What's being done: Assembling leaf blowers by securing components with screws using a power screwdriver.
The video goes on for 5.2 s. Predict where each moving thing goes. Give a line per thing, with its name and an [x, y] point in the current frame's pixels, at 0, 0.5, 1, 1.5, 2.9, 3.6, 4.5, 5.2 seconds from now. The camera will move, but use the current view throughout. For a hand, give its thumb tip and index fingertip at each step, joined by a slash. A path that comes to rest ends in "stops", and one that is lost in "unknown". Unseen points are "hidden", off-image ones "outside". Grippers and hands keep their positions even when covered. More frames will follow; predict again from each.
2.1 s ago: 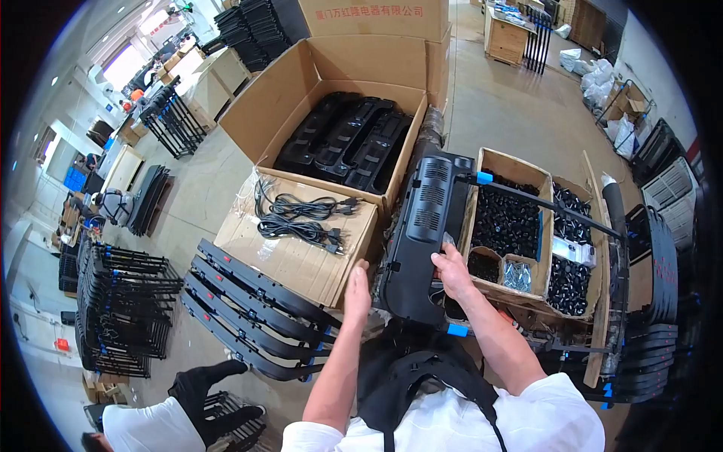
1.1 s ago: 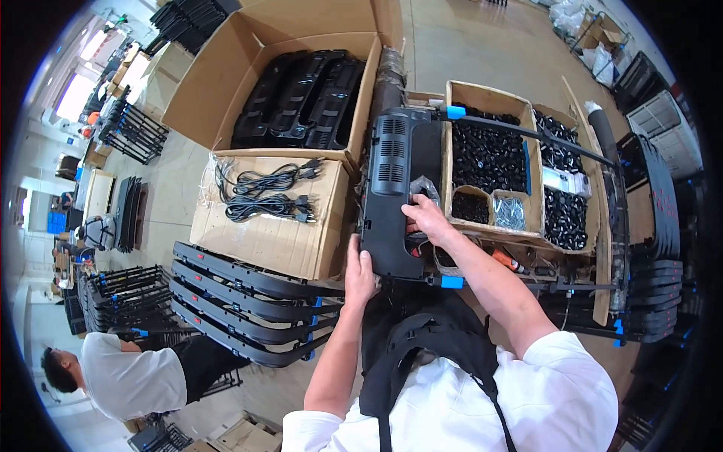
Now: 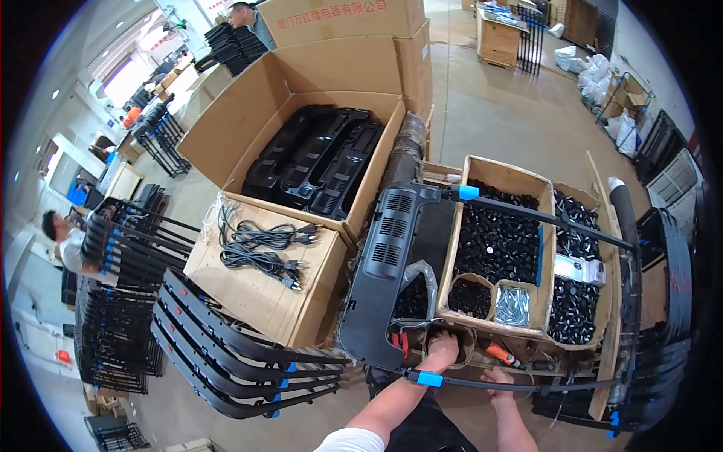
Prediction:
orange power screwdriver: [500, 354] [497, 353] [514, 353] [510, 400] [502, 430] [474, 420] [357, 356] [363, 252]
handful of small black screws: hidden hidden [457, 336] [448, 331] hidden [417, 350] [394, 331] hidden
left hand: [450, 345]/[449, 341] [456, 333]/[454, 331] [454, 323]/[458, 329] [447, 320]/[454, 324] [407, 366]/[415, 363] [410, 325]/[422, 331] [387, 304]/[403, 309] [356, 280]/[356, 276]
right hand: [494, 366]/[488, 369] [501, 343]/[491, 347] [511, 340]/[506, 342] [508, 388]/[509, 382] [474, 392]/[488, 356] [464, 378]/[480, 343] [407, 343]/[421, 311] [382, 262]/[391, 230]

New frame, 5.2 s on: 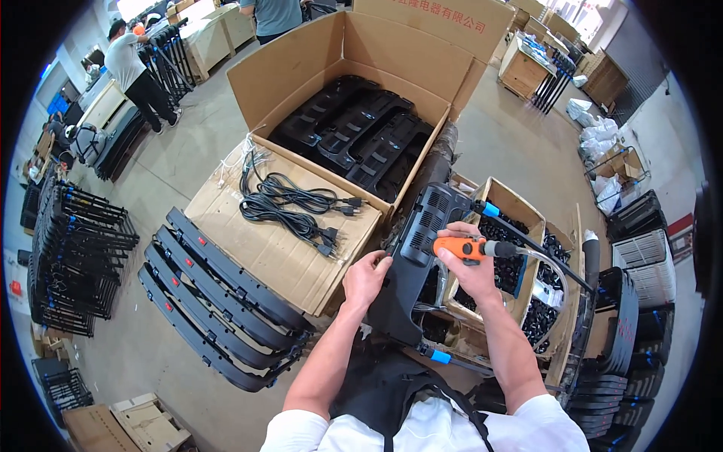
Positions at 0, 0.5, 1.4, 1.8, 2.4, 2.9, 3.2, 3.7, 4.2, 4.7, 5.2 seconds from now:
orange power screwdriver: [462, 247] [447, 236] [428, 235] [426, 230] [470, 285] [467, 326] [469, 349] [472, 376] [479, 361] [457, 362] [443, 358]
handful of small black screws: hidden hidden hidden [401, 307] [403, 314] [406, 321] [407, 334] [410, 360] [382, 355] hidden hidden
left hand: [387, 260]/[382, 255] [397, 265]/[390, 255] [396, 268]/[390, 260] [398, 288]/[407, 288] [410, 292]/[415, 296] [406, 300]/[415, 306] [403, 315]/[412, 320] [407, 342]/[417, 344] [380, 335]/[392, 337] [387, 321]/[396, 323] [390, 329]/[403, 329]
right hand: [440, 253]/[450, 228] [429, 242]/[435, 220] [411, 244]/[413, 226] [411, 243]/[411, 225] [450, 290]/[462, 265] [447, 331]/[461, 305] [451, 355]/[462, 331] [453, 381]/[464, 360] [459, 364]/[473, 341] [438, 365]/[448, 344] [426, 364]/[429, 347]

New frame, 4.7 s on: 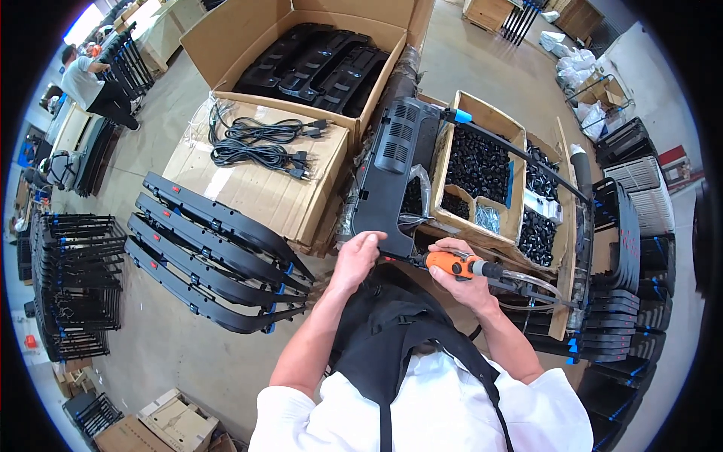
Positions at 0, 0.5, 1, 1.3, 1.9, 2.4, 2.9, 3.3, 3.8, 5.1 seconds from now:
orange power screwdriver: [454, 264] [438, 262] [447, 262] [441, 273] [434, 263] [407, 254] [406, 255] [421, 247] [434, 253] [484, 244]
handful of small black screws: hidden hidden hidden [387, 279] [389, 282] hidden hidden hidden [372, 257] [405, 246]
left hand: [373, 235]/[383, 237] [377, 243]/[391, 242] [385, 260]/[395, 264] [383, 258]/[391, 263] [384, 262]/[397, 265] [383, 263]/[396, 263] [381, 260]/[390, 264] [369, 245]/[377, 249] [368, 238]/[375, 241] [397, 224]/[410, 232]
right hand: [434, 270]/[440, 245] [421, 272]/[420, 252] [424, 273]/[427, 247] [423, 283]/[425, 255] [413, 269]/[416, 243] [391, 263]/[388, 244] [390, 263]/[387, 244] [400, 258]/[401, 231] [414, 261]/[417, 238] [467, 246]/[476, 224]

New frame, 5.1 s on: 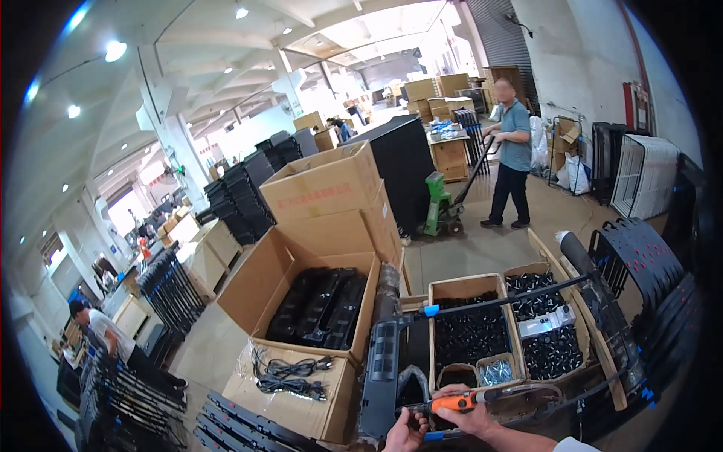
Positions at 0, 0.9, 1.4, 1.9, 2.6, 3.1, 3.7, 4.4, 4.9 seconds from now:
orange power screwdriver: [455, 402] [377, 402] [360, 406] [353, 403] [447, 373] [450, 377] [449, 377] [467, 369] [460, 358]
handful of small black screws: [413, 423] hidden hidden hidden hidden hidden hidden [332, 411] [360, 403]
left hand: [402, 409]/[415, 411] [383, 428]/[392, 430] [378, 432]/[387, 433] [377, 424]/[383, 428] [401, 391]/[410, 396] [398, 397]/[411, 397] [401, 398]/[416, 396] [322, 402]/[328, 397] [350, 394]/[358, 390]
right hand: [438, 410]/[443, 391] [368, 412]/[364, 393] [355, 414]/[352, 405] [351, 412]/[344, 399] [432, 384]/[429, 366] [439, 389]/[432, 371] [437, 390]/[433, 372] [456, 380]/[458, 356] [448, 370]/[450, 347]

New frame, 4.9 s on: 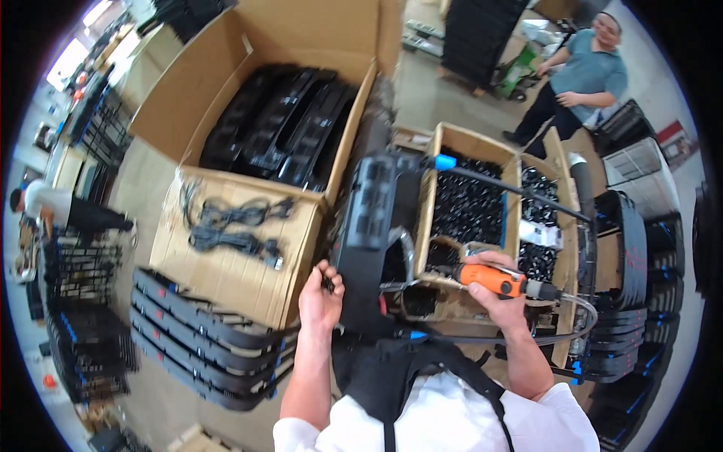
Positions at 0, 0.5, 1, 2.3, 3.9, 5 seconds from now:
orange power screwdriver: [494, 280] [489, 217] [486, 177] [442, 138] [446, 159] [409, 130]
handful of small black screws: [328, 282] [381, 238] [415, 207] hidden [407, 192] hidden
left hand: [314, 267]/[326, 263] [373, 220]/[382, 221] [411, 191]/[420, 192] [419, 193]/[428, 192] [396, 173]/[406, 173] [408, 189]/[415, 191]
right hand: [473, 289]/[483, 257] [468, 221]/[475, 195] [463, 182]/[472, 157] [426, 148]/[426, 134] [427, 166]/[428, 143] [396, 143]/[395, 132]

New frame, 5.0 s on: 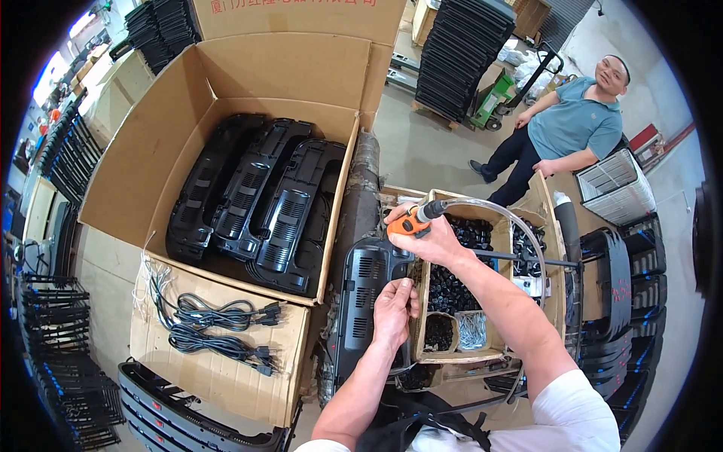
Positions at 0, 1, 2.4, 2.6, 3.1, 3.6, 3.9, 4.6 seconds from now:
orange power screwdriver: [411, 221] [407, 201] [380, 250] [376, 250] [408, 268] [540, 400] [547, 406] [548, 369]
handful of small black screws: hidden [396, 296] [402, 314] [411, 328] [400, 345] [421, 374] hidden hidden
left hand: [407, 281]/[414, 281] [382, 272]/[397, 276] [387, 300]/[399, 296] [400, 315]/[409, 313] [392, 327]/[397, 325] [422, 361]/[432, 361] [429, 367]/[429, 371] [437, 302]/[431, 293]
right hand: [397, 239]/[395, 223] [393, 226]/[391, 213] [362, 268]/[358, 247] [360, 270]/[357, 251] [382, 287]/[386, 250] [526, 398]/[542, 376] [535, 404]/[551, 384] [539, 372]/[545, 355]

